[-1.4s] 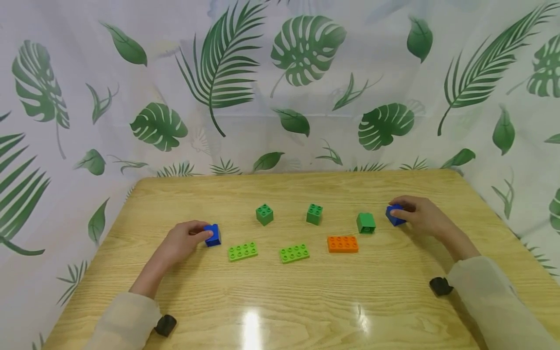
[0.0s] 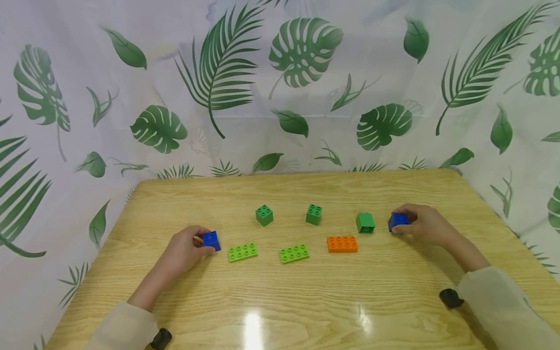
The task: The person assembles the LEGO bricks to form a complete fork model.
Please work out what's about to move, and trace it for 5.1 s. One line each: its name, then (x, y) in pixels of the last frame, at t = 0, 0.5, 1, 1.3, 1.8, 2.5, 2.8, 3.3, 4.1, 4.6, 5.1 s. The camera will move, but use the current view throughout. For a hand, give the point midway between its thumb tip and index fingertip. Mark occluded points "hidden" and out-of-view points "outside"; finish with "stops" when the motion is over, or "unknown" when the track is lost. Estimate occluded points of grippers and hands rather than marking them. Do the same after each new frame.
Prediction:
blue square brick: (211, 241) (210, 254) (214, 267) (222, 276) (244, 287) (273, 290) (285, 291) (299, 287) (302, 285) (301, 288) (303, 289)
blue square brick: (398, 223) (401, 231) (399, 248) (394, 258) (381, 268) (357, 275) (348, 270) (333, 267) (313, 270) (306, 274) (304, 276)
left hand: (226, 236) (226, 249) (230, 262) (237, 271) (258, 282) (284, 285) (295, 286) (308, 282) stops
right hand: (391, 218) (393, 228) (394, 243) (389, 251) (376, 262) (351, 267) (342, 262) (333, 262) (315, 266) (310, 269) (308, 270)

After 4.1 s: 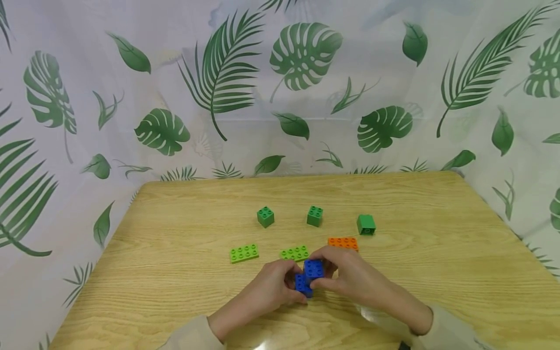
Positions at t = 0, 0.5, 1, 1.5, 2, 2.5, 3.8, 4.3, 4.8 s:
blue square brick: (303, 286) (302, 289) (303, 290) (304, 290) (304, 291) (304, 290) (313, 289) (337, 286) (368, 279)
blue square brick: (313, 271) (307, 275) (304, 277) (304, 276) (305, 277) (305, 276) (315, 276) (342, 273) (376, 267)
left hand: (313, 280) (311, 281) (310, 282) (310, 282) (311, 282) (310, 282) (303, 272) (282, 261) (257, 246)
right hand: (315, 267) (311, 270) (308, 271) (309, 271) (308, 272) (308, 273) (317, 270) (340, 268) (371, 262)

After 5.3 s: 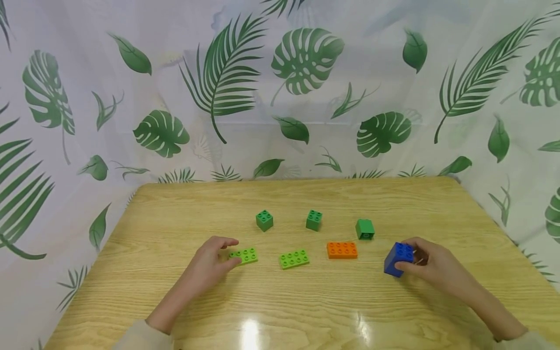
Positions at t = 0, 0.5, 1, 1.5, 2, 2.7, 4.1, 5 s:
blue square brick: (394, 267) (398, 248) (401, 243) stops
blue square brick: (402, 255) (407, 235) (409, 229) stops
lime green flat plate: (243, 257) (243, 257) (243, 257) (243, 256) (244, 257) (250, 271) (261, 295) (262, 295)
lime green flat plate: (294, 260) (294, 260) (294, 260) (294, 260) (294, 260) (294, 260) (293, 259) (306, 286)
left hand: (252, 244) (254, 244) (256, 244) (259, 246) (262, 249) (268, 263) (280, 286) (281, 287)
right hand: (395, 250) (400, 233) (405, 221) (399, 216) (365, 224) (324, 240) (298, 252) (308, 278)

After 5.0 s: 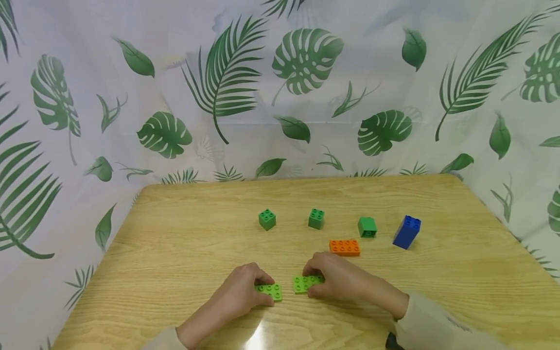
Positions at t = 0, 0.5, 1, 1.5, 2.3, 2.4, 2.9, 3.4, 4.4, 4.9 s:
lime green flat plate: (266, 293) (275, 294) (283, 296) stops
lime green flat plate: (309, 284) (319, 295) stops
left hand: (284, 285) (293, 286) (301, 287) stops
right hand: (311, 276) (320, 289) (318, 291) (316, 289) (316, 289) (316, 289) (325, 265) (364, 222) stops

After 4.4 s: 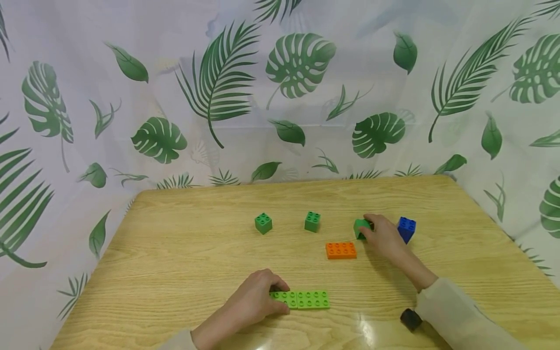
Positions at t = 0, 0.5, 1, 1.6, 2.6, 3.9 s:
green square brick: (362, 228) (360, 229) (358, 232) (358, 234) (367, 246) (328, 289)
right hand: (363, 217) (362, 220) (358, 226) (357, 228) (364, 241) (326, 282)

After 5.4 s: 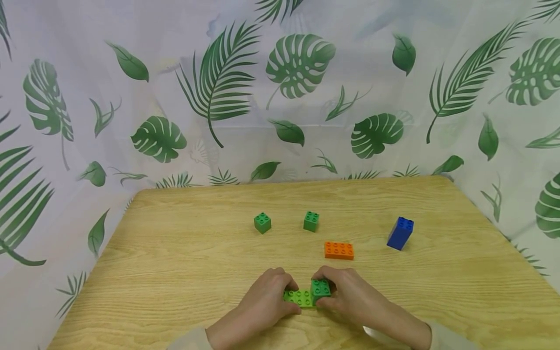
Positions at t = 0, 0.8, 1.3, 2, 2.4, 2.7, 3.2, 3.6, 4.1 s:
green square brick: (311, 222) (311, 222) (311, 222) (311, 222) (311, 222) (311, 222) (311, 221) (310, 224) (307, 233)
right hand: (319, 285) (321, 289) (320, 290) (329, 264) (337, 222) (330, 215) (317, 215) (314, 218) (311, 227)

